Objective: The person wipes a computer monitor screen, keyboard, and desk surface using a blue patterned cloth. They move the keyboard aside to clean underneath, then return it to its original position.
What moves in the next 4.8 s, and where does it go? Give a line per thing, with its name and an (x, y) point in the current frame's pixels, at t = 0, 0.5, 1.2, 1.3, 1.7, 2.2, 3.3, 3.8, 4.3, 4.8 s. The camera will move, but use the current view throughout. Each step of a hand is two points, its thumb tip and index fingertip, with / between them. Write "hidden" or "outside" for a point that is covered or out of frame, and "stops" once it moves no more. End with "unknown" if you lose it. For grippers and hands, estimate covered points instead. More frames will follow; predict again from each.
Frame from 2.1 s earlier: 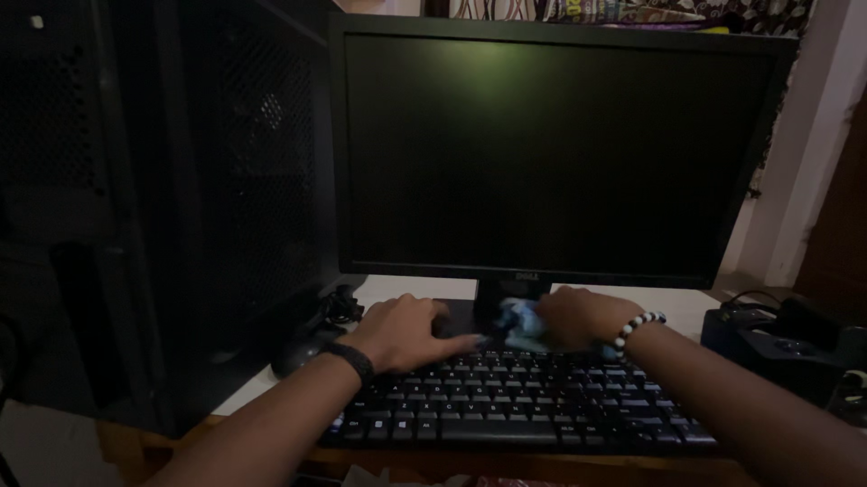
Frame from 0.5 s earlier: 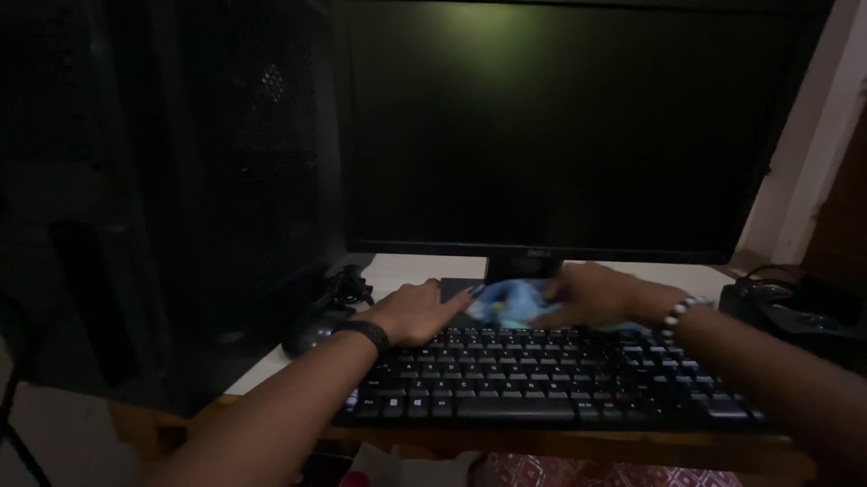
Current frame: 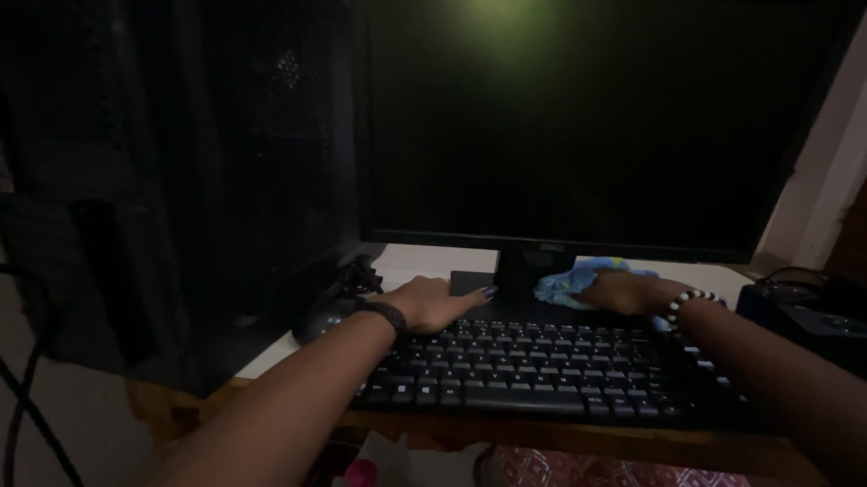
blue patterned cloth: (577, 284) (549, 293) (478, 288) (478, 274) (459, 267) (456, 262) (548, 298) (600, 280) (576, 295) (505, 296)
left hand: (488, 295)/(458, 319) (490, 293)/(453, 316) (487, 278)/(449, 276) (487, 277)/(446, 266) (472, 262)/(442, 251) (475, 264)/(461, 248) (497, 275)/(453, 271) (499, 275)/(453, 280) (493, 279)/(453, 277) (488, 278)/(461, 277)
right hand: (580, 288)/(585, 302) (561, 311)/(598, 321) (501, 305)/(481, 295) (483, 302)/(476, 299) (453, 283)/(466, 278) (455, 287)/(462, 270) (574, 315)/(563, 311) (589, 293)/(588, 295) (583, 306)/(581, 314) (514, 297)/(512, 299)

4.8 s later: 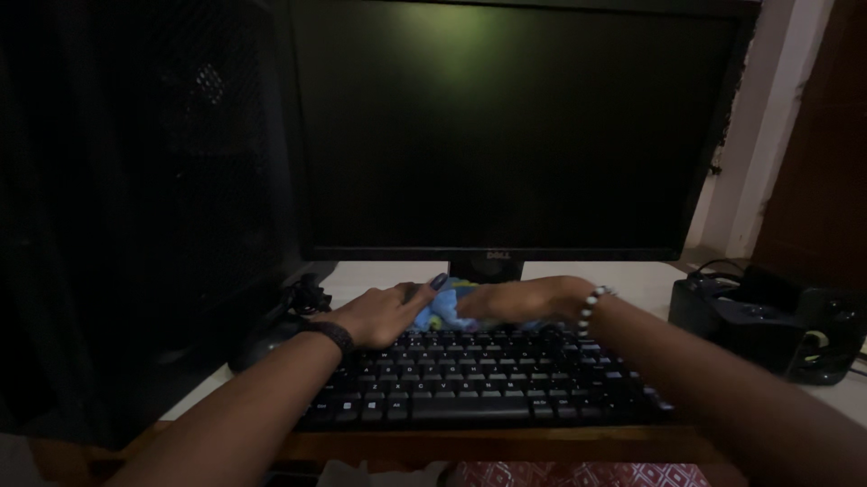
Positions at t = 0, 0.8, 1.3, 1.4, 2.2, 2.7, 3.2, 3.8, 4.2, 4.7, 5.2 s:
blue patterned cloth: (451, 307) (458, 309) (530, 301) (530, 302) (424, 293) (421, 318) (498, 307) (473, 296) (474, 296) (469, 292) (471, 290)
left hand: (433, 290)/(410, 290) (437, 290)/(406, 322) (437, 297)/(405, 323) (436, 298)/(407, 317) (412, 310)/(436, 282) (427, 295)/(416, 284) (429, 286)/(418, 297) (425, 287)/(410, 305) (433, 291)/(402, 313) (431, 291)/(400, 310) (433, 291)/(404, 317)
right hand: (459, 308)/(459, 309) (482, 319)/(486, 334) (540, 309)/(546, 314) (542, 310)/(548, 312) (431, 310)/(428, 314) (427, 318)/(419, 321) (535, 317)/(515, 312) (501, 319)/(475, 300) (494, 316)/(503, 292) (483, 305)/(492, 304) (493, 311)/(498, 294)

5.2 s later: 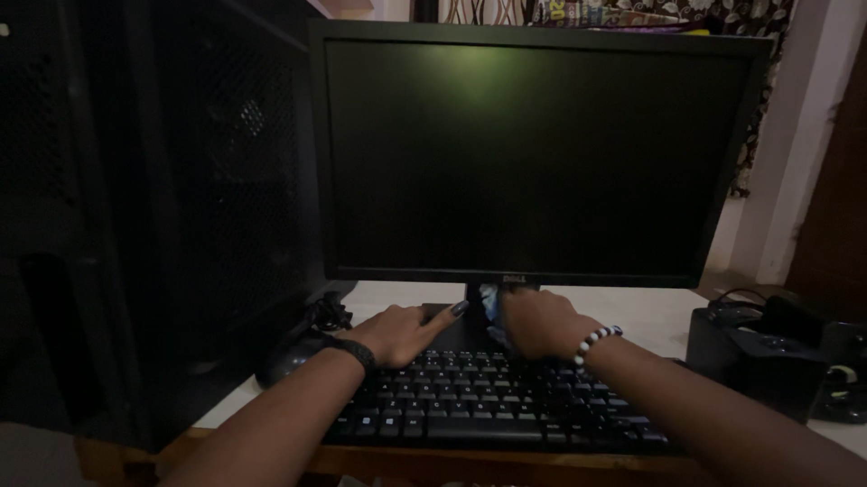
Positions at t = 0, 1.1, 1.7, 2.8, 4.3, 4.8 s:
blue patterned cloth: (492, 311) (492, 311) (519, 313) (503, 323) (492, 317) (533, 321)
left hand: (455, 312)/(426, 336) (454, 314)/(423, 341) (452, 312)/(428, 335) (453, 310)/(421, 349) (456, 312)/(429, 316) (455, 307)/(428, 313)
right hand: (514, 333)/(519, 316) (486, 327)/(509, 314) (547, 331)/(532, 324) (533, 334)/(496, 318) (533, 331)/(530, 325) (559, 330)/(557, 330)

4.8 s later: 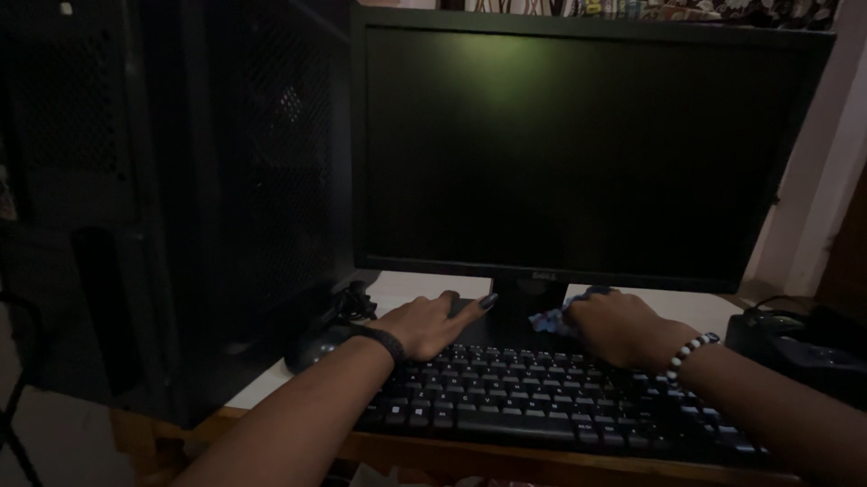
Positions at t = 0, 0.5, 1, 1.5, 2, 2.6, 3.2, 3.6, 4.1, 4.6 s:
blue patterned cloth: (558, 318) (598, 300) (542, 319) (480, 299) (467, 299) (505, 314) (585, 317) (592, 319) (565, 323) (536, 337)
left hand: (481, 300)/(451, 305) (484, 305)/(450, 317) (485, 310)/(447, 338) (486, 309)/(463, 328) (482, 311)/(446, 345) (480, 305)/(448, 342) (485, 307)/(445, 348) (483, 306)/(447, 335) (485, 307)/(452, 328) (483, 307)/(449, 337)
right hand: (585, 329)/(583, 328) (573, 329)/(572, 306) (569, 333)/(564, 339) (529, 323)/(507, 304) (514, 324)/(489, 300) (516, 331)/(517, 330) (589, 321)/(600, 329) (592, 301)/(585, 317) (553, 325)/(569, 313) (538, 330)/(559, 343)

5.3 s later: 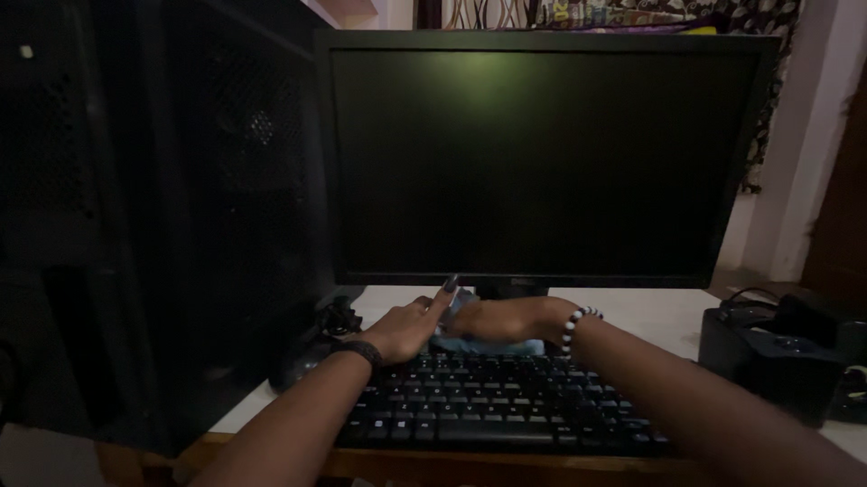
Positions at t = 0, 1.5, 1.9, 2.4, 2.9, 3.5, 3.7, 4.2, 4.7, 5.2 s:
blue patterned cloth: (471, 335) (551, 329) (566, 317) (595, 306) (551, 321) (499, 319) (499, 309) (472, 310) (480, 322) (550, 322)
left hand: (450, 301)/(445, 290) (480, 349)/(450, 332) (479, 350)/(442, 347) (490, 358)/(437, 362) (491, 354)/(446, 353) (485, 349)/(458, 336) (490, 351)/(454, 335) (481, 375)/(446, 340) (485, 361)/(438, 331) (493, 364)/(453, 345)
right hand: (454, 324)/(451, 332) (558, 340)/(560, 357) (563, 325)/(560, 321) (550, 325)/(558, 327) (554, 332)/(564, 341) (519, 348)/(487, 346) (495, 341)/(472, 343) (453, 349)/(451, 344) (483, 344)/(468, 348) (553, 344)/(560, 348)

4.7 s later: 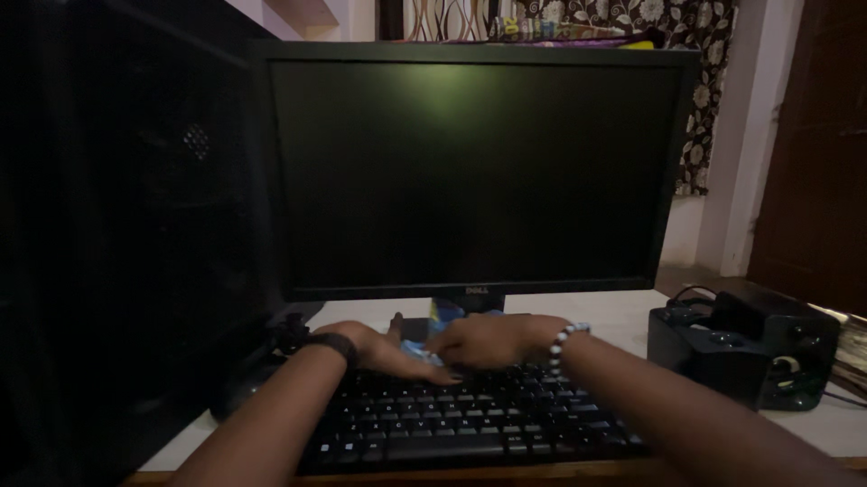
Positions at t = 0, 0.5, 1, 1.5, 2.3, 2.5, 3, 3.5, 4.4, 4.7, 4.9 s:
blue patterned cloth: (440, 331) (512, 327) (548, 314) (490, 324) (438, 316) (438, 315) (446, 339) (537, 326) (484, 332) (503, 372) (509, 381)
left hand: (445, 372)/(402, 342) (452, 374)/(417, 356) (451, 375)/(412, 353) (448, 379)/(416, 327) (445, 386)/(425, 347) (443, 382)/(415, 336) (439, 376)/(387, 306) (446, 373)/(396, 317) (423, 418)/(425, 354) (394, 452)/(403, 386) (394, 456)/(400, 397)
right hand: (443, 354)/(430, 359) (515, 349)/(523, 353) (506, 351)/(519, 344) (448, 355)/(457, 368) (391, 353)/(375, 315) (390, 352)/(386, 342) (456, 350)/(431, 362) (535, 335)/(538, 335) (449, 290)/(455, 287) (443, 410)/(413, 383) (467, 406)/(439, 375)

